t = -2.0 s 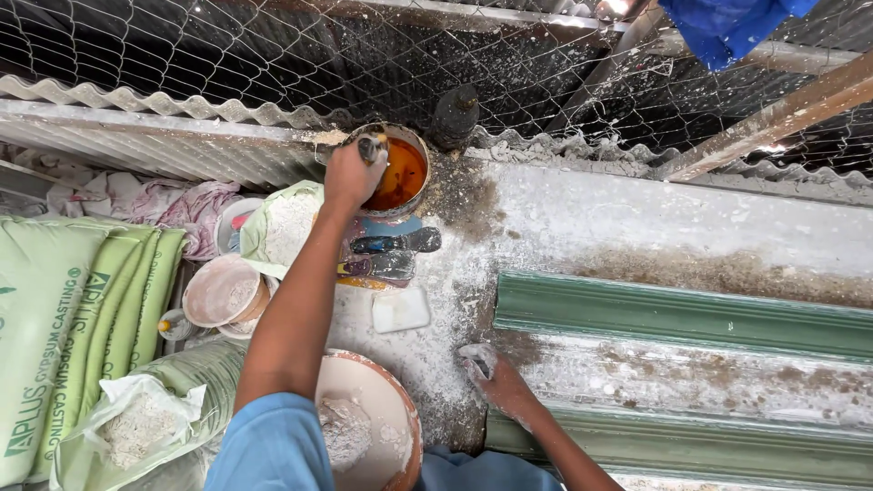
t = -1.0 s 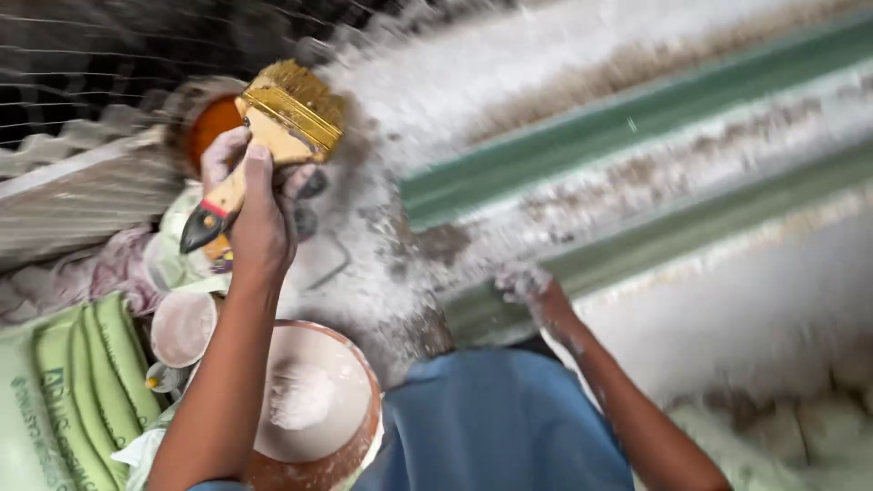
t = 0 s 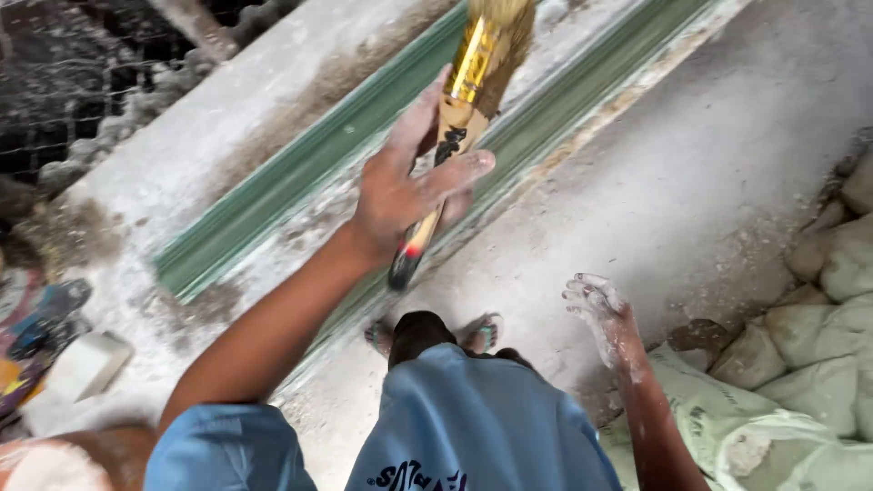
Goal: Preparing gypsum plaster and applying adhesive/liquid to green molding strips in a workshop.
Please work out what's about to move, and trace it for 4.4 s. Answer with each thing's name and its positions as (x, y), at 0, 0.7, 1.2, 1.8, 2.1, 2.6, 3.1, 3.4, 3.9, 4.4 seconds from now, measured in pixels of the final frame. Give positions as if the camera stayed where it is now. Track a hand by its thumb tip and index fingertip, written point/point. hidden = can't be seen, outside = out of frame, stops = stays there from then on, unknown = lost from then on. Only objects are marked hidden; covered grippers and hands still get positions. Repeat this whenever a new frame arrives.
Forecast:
wide paintbrush with wooden, black-tipped handle: (458, 125) outside outside outside outside outside outside outside outside outside
left hand: (472, 179)/(485, 157) outside outside outside outside outside outside outside outside outside
right hand: (586, 295)/(577, 280) (797, 130)/(780, 124) outside outside outside outside outside outside outside (754, 26)/(734, 28)

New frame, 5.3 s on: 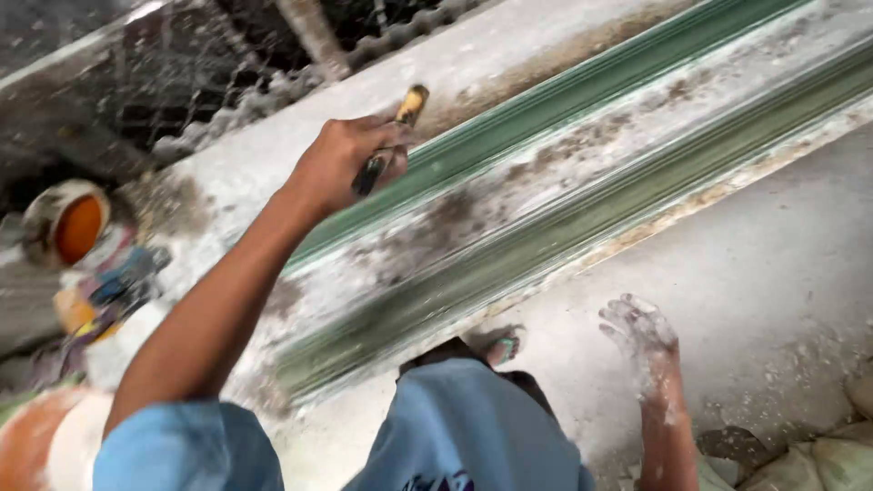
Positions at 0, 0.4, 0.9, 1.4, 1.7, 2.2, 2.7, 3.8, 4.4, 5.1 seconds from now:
wide paintbrush with wooden, black-tipped handle: (393, 136) (230, 202) (194, 225) (389, 331) (293, 389) (400, 336) (606, 219) outside outside outside
left hand: (400, 152)/(407, 115) (244, 228)/(245, 196) (180, 227)/(189, 194) (385, 347)/(396, 327) (279, 389)/(299, 372) (381, 348)/(387, 334) (592, 239)/(576, 228) outside outside outside
right hand: (637, 316)/(626, 297) (512, 352)/(509, 332) (483, 393)/(482, 373) (490, 429)/(491, 409) (468, 413)/(469, 391) (494, 384)/(492, 361) (644, 329)/(634, 314) outside outside outside

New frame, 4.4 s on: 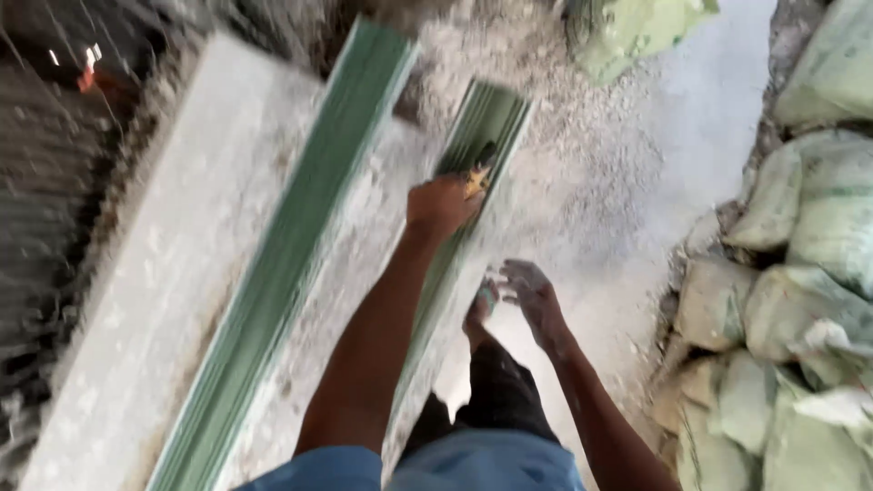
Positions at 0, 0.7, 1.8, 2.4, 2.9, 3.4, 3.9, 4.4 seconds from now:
wide paintbrush with wooden, black-tipped handle: (477, 177) (507, 40) (332, 400) outside outside outside outside outside
left hand: (481, 197)/(456, 195) (519, 50)/(502, 62) (343, 406)/(322, 393) outside outside outside outside outside
right hand: (511, 279)/(502, 265) (503, 217)/(515, 194) (488, 417)/(490, 397) outside outside outside outside outside

